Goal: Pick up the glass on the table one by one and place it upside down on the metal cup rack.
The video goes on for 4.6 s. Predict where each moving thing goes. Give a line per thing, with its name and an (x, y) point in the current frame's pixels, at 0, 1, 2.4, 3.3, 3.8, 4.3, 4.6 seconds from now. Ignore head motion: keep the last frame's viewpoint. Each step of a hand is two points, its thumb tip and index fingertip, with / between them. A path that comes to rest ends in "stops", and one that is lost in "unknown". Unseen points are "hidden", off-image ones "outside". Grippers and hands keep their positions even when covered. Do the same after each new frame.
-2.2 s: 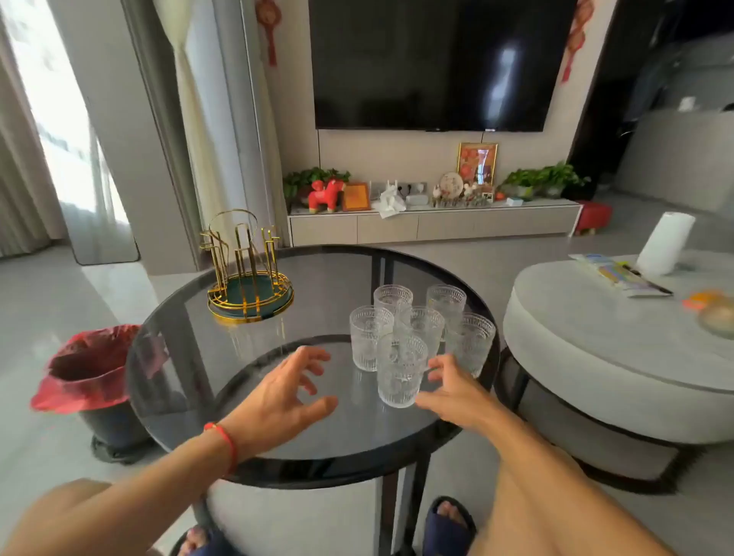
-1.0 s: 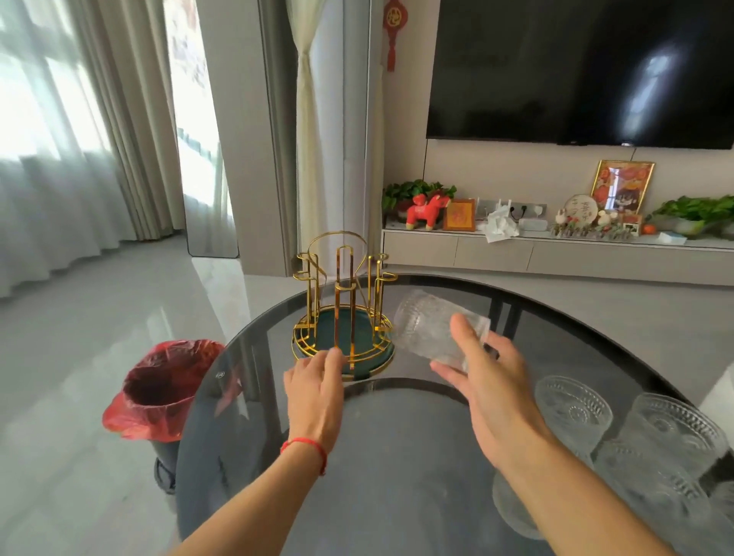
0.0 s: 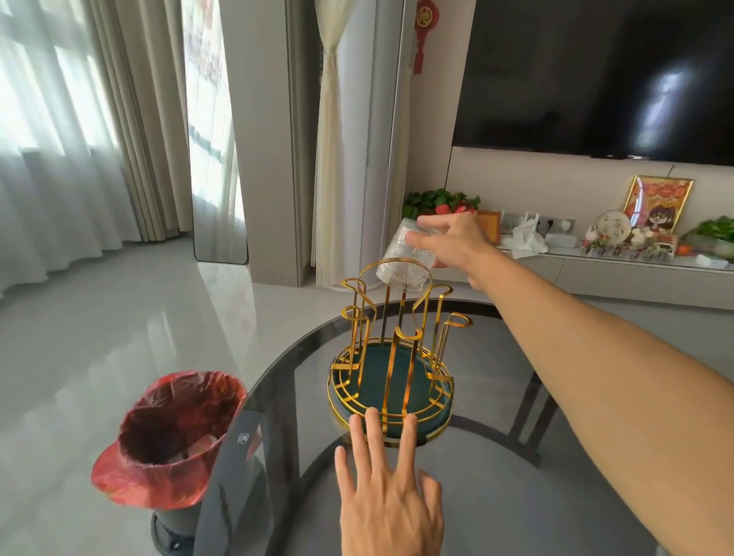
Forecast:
clear ribbed glass: (407, 257) (396, 299) stops
clear ribbed glass: outside outside (525, 501) (431, 215) (349, 260) (353, 311) (349, 313)
left hand: (433, 516)/(416, 453) (422, 469)/(407, 406) (562, 500)/(482, 454) (431, 474)/(388, 404) stops
right hand: (406, 235)/(418, 218) (474, 279)/(458, 246) (625, 534)/(583, 497) (461, 191)/(455, 201) (343, 217)/(361, 219) (331, 280)/(350, 266) (334, 282)/(348, 260)

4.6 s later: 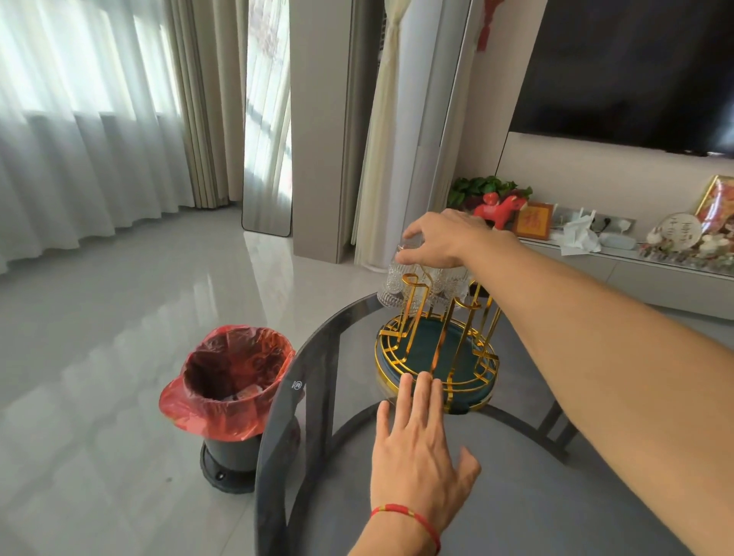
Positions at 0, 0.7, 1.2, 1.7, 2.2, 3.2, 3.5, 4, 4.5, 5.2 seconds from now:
clear ribbed glass: outside outside outside outside (694, 525) (514, 265) (492, 291) (499, 298) stops
left hand: (472, 443)/(438, 371) (589, 530)/(538, 421) outside outside outside/(657, 461) (500, 448)/(461, 380) (500, 447)/(462, 380) (493, 446)/(459, 381) outside/(670, 489) outside
right hand: (394, 250)/(406, 231) outside outside outside outside (519, 239)/(548, 218) (480, 277)/(500, 250) (531, 287)/(524, 265) outside outside

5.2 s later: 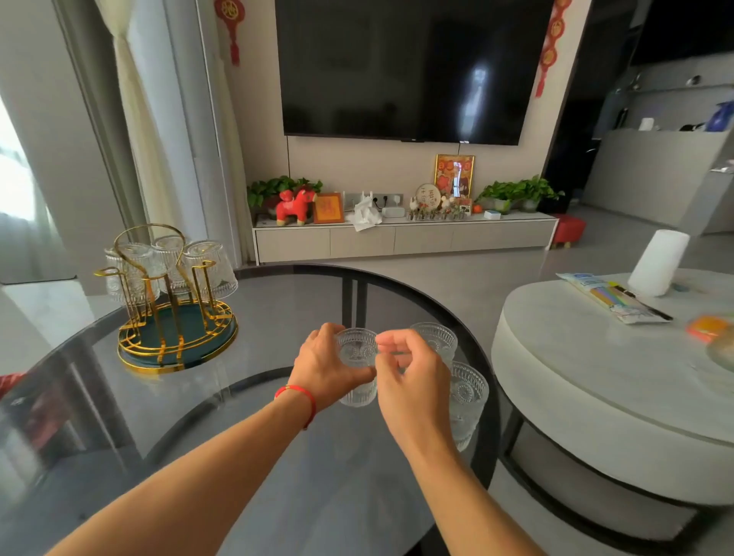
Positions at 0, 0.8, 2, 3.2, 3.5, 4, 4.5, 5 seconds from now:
clear ribbed glass: (357, 366) (274, 358) (112, 288) (119, 296) stops
clear ribbed glass: (463, 405) (463, 405) (463, 405) (463, 405) (454, 409) (330, 414) (237, 346) (217, 258)
left hand: (378, 366)/(344, 328) (208, 364)/(198, 350) (200, 381)/(168, 343) (337, 464)/(334, 409) (333, 467)/(327, 425) (345, 440)/(320, 362) (202, 314)/(207, 308) (204, 379)/(177, 340)
right hand: (388, 353)/(378, 340) (286, 342)/(292, 339) (92, 268)/(113, 246) (442, 366)/(487, 334) (425, 395)/(493, 368) (321, 467)/(328, 372) (256, 343)/(263, 338) (210, 243)/(255, 231)

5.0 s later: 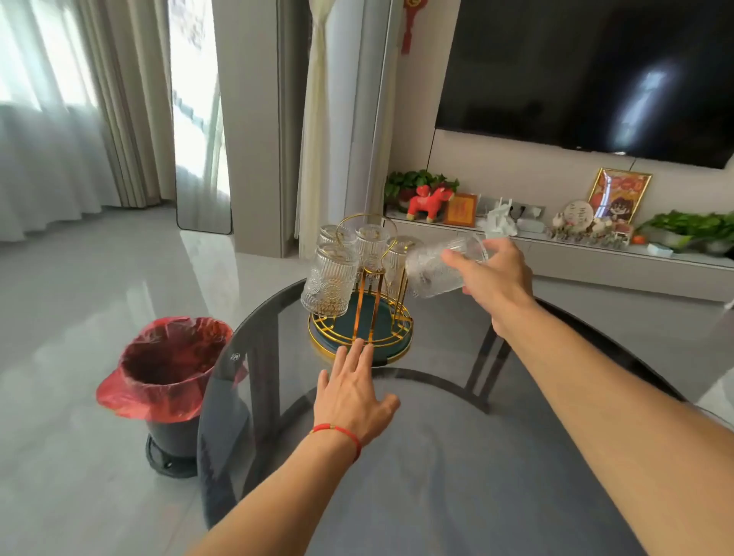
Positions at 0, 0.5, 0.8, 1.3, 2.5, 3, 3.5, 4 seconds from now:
clear ribbed glass: (445, 265) (403, 289) (409, 294) (409, 294) (409, 294) (409, 294) hidden hidden
clear ribbed glass: (696, 449) (696, 449) (696, 449) (696, 449) (474, 389) (401, 268) (367, 300) (365, 297)
left hand: (396, 388)/(370, 336) (384, 393)/(365, 338) (385, 388)/(370, 337) (504, 436)/(506, 384) (454, 353)/(434, 355) (393, 387)/(373, 342) (391, 389)/(369, 345) (386, 391)/(370, 351)
right hand: (443, 248)/(478, 240) (391, 277)/(418, 249) (411, 296)/(432, 259) (664, 454)/(703, 410) (491, 394)/(484, 374) (396, 257)/(425, 217) (353, 280)/(366, 252) (377, 288)/(392, 250)

